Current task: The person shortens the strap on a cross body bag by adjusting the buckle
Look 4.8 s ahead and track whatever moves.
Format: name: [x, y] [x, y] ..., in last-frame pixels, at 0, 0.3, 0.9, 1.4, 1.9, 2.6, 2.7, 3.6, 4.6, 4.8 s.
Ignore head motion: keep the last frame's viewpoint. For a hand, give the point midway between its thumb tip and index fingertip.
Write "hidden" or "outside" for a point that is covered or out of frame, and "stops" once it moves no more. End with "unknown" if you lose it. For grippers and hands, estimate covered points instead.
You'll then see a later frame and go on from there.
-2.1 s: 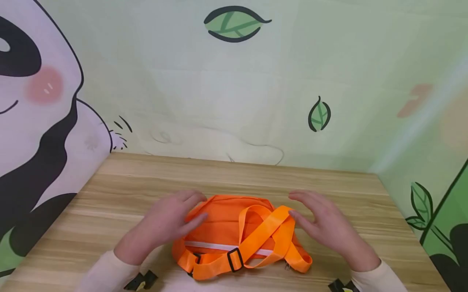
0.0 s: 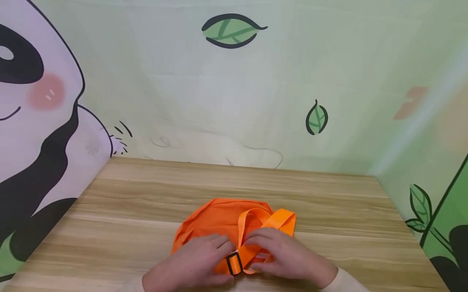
left hand: [233, 256] [231, 254] [232, 254] [230, 241] [231, 230] [236, 222] [236, 221] [231, 215] stops
right hand: [244, 248] [243, 248] [243, 247] [240, 239] [245, 228] [245, 222] [244, 222] [235, 223] stops

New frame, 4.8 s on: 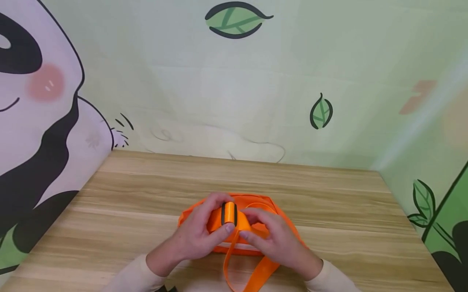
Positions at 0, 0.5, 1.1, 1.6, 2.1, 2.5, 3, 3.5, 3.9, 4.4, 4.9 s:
left hand: [231, 209] [234, 210] [230, 211] [230, 217] [232, 219] [231, 218] [227, 219] [229, 224] [231, 223] [229, 217] [231, 221]
right hand: [236, 217] [234, 217] [241, 220] [239, 223] [235, 223] [238, 223] [245, 225] [241, 225] [237, 226] [245, 223] [240, 224]

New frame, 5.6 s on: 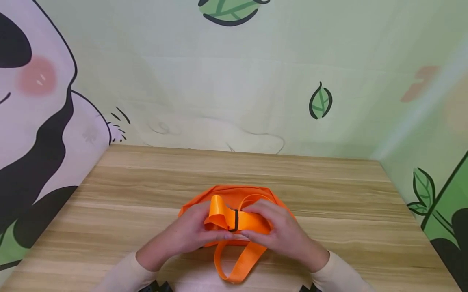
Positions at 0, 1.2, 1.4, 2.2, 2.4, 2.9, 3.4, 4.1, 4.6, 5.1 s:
left hand: [231, 220] [233, 218] [233, 219] [213, 218] [205, 218] [189, 219] [178, 219] [193, 213] [233, 214] [228, 210]
right hand: [238, 218] [236, 216] [237, 217] [248, 215] [249, 214] [251, 213] [250, 210] [246, 211] [241, 210] [243, 210]

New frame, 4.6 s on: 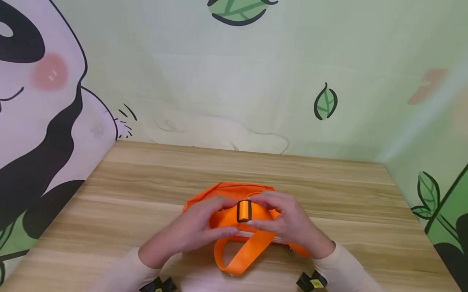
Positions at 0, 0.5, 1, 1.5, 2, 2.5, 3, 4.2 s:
left hand: [236, 212] [232, 208] [229, 208] [230, 211] [229, 208] [232, 207] [230, 203] [226, 199]

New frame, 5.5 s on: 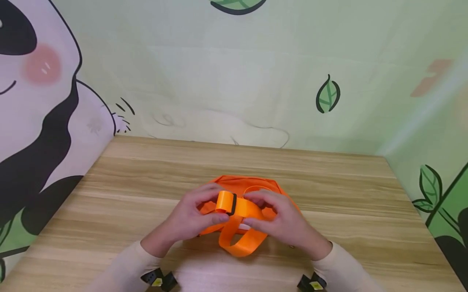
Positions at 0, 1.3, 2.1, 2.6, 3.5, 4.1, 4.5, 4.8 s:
left hand: [230, 203] [233, 204] [222, 199] [222, 198] [232, 207] [233, 210] [231, 212] [221, 214]

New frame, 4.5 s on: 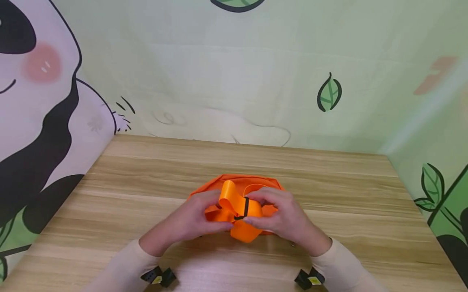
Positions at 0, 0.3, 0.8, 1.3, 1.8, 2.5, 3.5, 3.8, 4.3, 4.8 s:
left hand: [232, 212] [221, 213] [202, 212] [183, 211] [182, 213] [237, 203] [225, 196] stops
right hand: [242, 205] [245, 204] [248, 204] [251, 203] [248, 202] [244, 200] [253, 202] [252, 201] [249, 203] [247, 201]

